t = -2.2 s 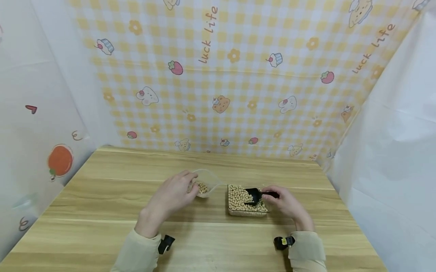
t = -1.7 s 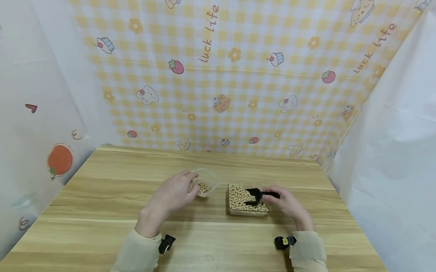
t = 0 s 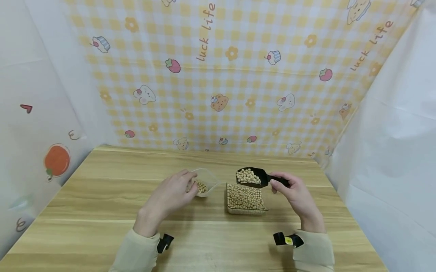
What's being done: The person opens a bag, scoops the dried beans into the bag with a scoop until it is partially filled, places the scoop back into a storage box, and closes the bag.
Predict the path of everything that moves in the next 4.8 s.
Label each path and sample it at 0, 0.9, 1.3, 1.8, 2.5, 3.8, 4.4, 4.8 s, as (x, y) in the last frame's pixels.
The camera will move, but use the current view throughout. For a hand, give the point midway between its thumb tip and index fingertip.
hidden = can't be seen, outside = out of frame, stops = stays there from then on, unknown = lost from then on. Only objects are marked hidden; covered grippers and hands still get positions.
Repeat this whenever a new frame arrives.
black plastic scoop: (260, 178) (221, 180) (221, 181) (218, 180) (226, 179) (265, 190) (264, 195) (261, 194)
right hand: (269, 181) (228, 182) (224, 183) (223, 184) (233, 183) (269, 191) (265, 195) (263, 194)

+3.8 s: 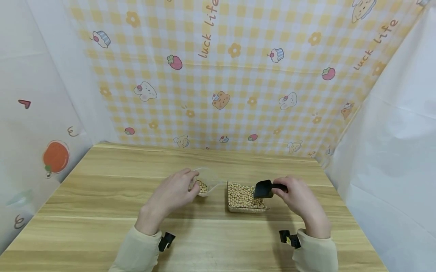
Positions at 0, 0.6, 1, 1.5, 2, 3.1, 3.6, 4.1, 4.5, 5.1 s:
black plastic scoop: (267, 189) (265, 194) (262, 193) (258, 193) (256, 193) (259, 191) (260, 189) (263, 180) (256, 175) (229, 178)
right hand: (271, 190) (267, 194) (265, 193) (262, 195) (258, 195) (261, 193) (264, 192) (270, 184) (263, 179) (238, 182)

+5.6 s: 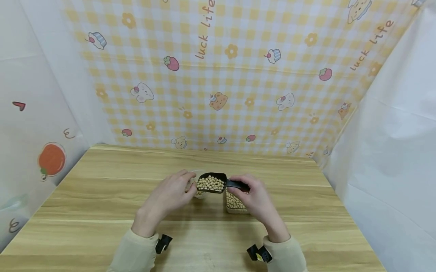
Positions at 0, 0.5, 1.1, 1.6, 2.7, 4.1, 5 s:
black plastic scoop: (219, 183) (217, 183) (217, 184) (229, 182) (266, 194) (260, 195) (254, 196)
right hand: (225, 187) (223, 187) (222, 188) (237, 187) (268, 194) (262, 198) (256, 201)

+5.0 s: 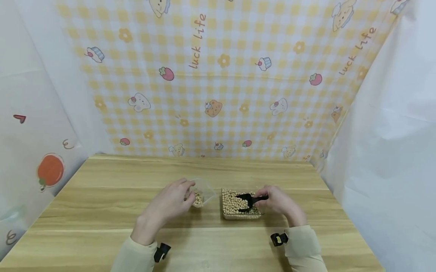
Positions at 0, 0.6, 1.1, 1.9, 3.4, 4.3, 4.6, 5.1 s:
black plastic scoop: (251, 200) (251, 201) (252, 201) (252, 196) (221, 192) (215, 190) (212, 191) (220, 188)
right hand: (253, 205) (252, 205) (253, 205) (258, 201) (228, 196) (221, 194) (218, 196) (226, 193)

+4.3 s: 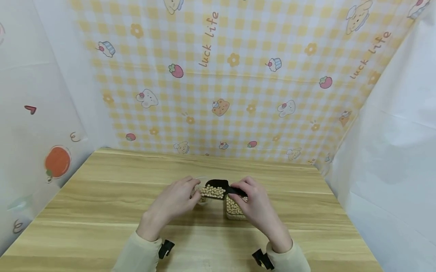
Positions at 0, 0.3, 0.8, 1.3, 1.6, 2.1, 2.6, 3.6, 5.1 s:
black plastic scoop: (221, 190) (219, 190) (226, 188) (260, 192) (265, 196) (263, 195) (262, 194) (253, 198) (253, 196)
clear plastic zip bag: (202, 196) (202, 194) (203, 191) (201, 184) stops
left hand: (197, 188) (196, 188) (195, 187) (191, 180) (189, 178) (188, 175) (191, 174) (186, 176) (186, 176)
right hand: (227, 194) (224, 196) (232, 193) (264, 195) (269, 197) (266, 196) (265, 196) (257, 201) (258, 199)

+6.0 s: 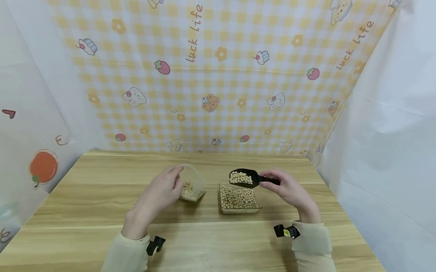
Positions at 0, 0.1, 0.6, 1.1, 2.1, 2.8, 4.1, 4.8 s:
black plastic scoop: (251, 178) (247, 178) (222, 176) (204, 176) (197, 176) (226, 173) (256, 190) (254, 192)
right hand: (257, 182) (254, 182) (229, 181) (210, 180) (202, 181) (233, 176) (260, 190) (258, 193)

